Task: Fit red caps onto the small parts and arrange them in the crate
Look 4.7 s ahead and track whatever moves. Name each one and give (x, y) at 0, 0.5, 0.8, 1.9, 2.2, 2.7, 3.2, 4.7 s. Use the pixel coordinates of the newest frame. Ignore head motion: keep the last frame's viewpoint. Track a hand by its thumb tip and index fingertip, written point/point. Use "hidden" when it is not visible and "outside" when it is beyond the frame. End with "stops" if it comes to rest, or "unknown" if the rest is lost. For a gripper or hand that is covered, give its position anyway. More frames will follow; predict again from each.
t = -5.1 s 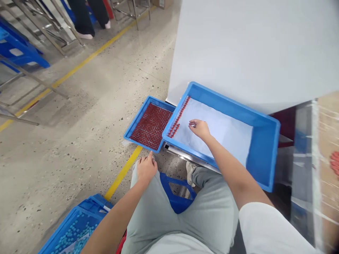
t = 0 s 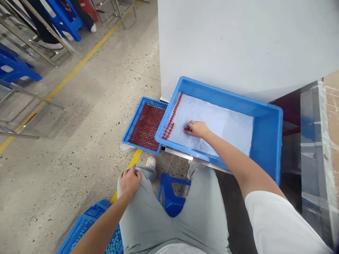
right hand: (186, 131)/(188, 127) (184, 127)/(183, 126) (179, 123)/(177, 120) (185, 122)/(188, 121) (187, 129)/(189, 127) (181, 122)/(180, 120) (179, 120)/(178, 116) (175, 121)/(173, 120)

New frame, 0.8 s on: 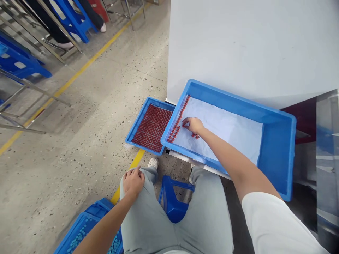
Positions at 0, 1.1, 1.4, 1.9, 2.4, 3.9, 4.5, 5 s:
right hand: (186, 126)/(183, 123) (192, 125)/(194, 125) (194, 133)/(195, 131) (188, 126)/(187, 123) (186, 123)/(184, 120) (182, 125)/(180, 123) (185, 124)/(184, 120) (184, 123)/(181, 120)

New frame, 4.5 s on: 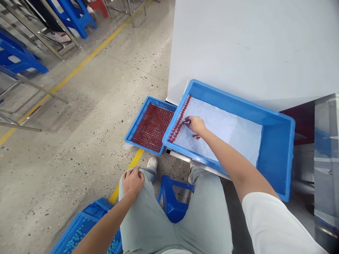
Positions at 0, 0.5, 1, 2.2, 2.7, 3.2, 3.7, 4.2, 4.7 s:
red-capped small part: hidden hidden hidden (191, 127) (187, 119) (184, 119) stops
red-capped small part: hidden hidden hidden hidden hidden hidden hidden (202, 133) (200, 125)
right hand: (187, 124)/(185, 120) (185, 124)/(182, 121) (195, 138)/(194, 133) (191, 128)/(192, 125) (188, 121)/(187, 117) (186, 121)/(185, 116) (201, 132)/(203, 131) (202, 136)/(200, 133) (200, 127)/(199, 125)

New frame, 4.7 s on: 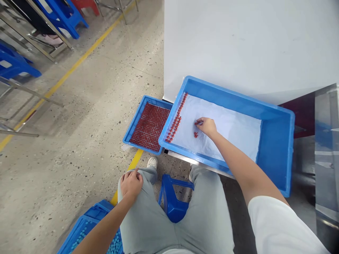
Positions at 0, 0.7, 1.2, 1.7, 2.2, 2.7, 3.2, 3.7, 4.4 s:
red-capped small part: (197, 123) (183, 115) (182, 114) (182, 115) (182, 115) (182, 115) (182, 115) (182, 115) hidden
red-capped small part: hidden hidden hidden hidden (193, 126) (192, 124) (188, 121) (189, 117) (184, 112)
right hand: (198, 125)/(196, 122) (185, 117)/(183, 112) (185, 117)/(183, 112) (195, 133)/(197, 131) (193, 127)/(193, 126) (193, 126)/(192, 122) (190, 124)/(187, 119) (189, 119)/(189, 116) (185, 114)/(185, 111)

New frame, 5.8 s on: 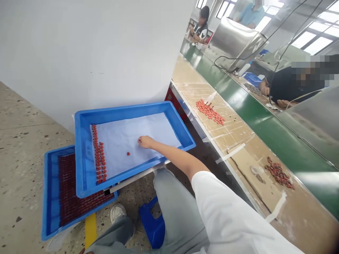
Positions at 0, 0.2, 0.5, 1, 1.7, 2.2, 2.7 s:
red-capped small part: (128, 153) (128, 153) (129, 152) (117, 143) (109, 139) (104, 138) (103, 140)
right hand: (137, 144)/(138, 143) (139, 153)/(135, 148) (129, 158)/(126, 153) (118, 146)/(114, 145) (106, 141)/(105, 137) (103, 141)/(100, 138) (103, 142)/(99, 139)

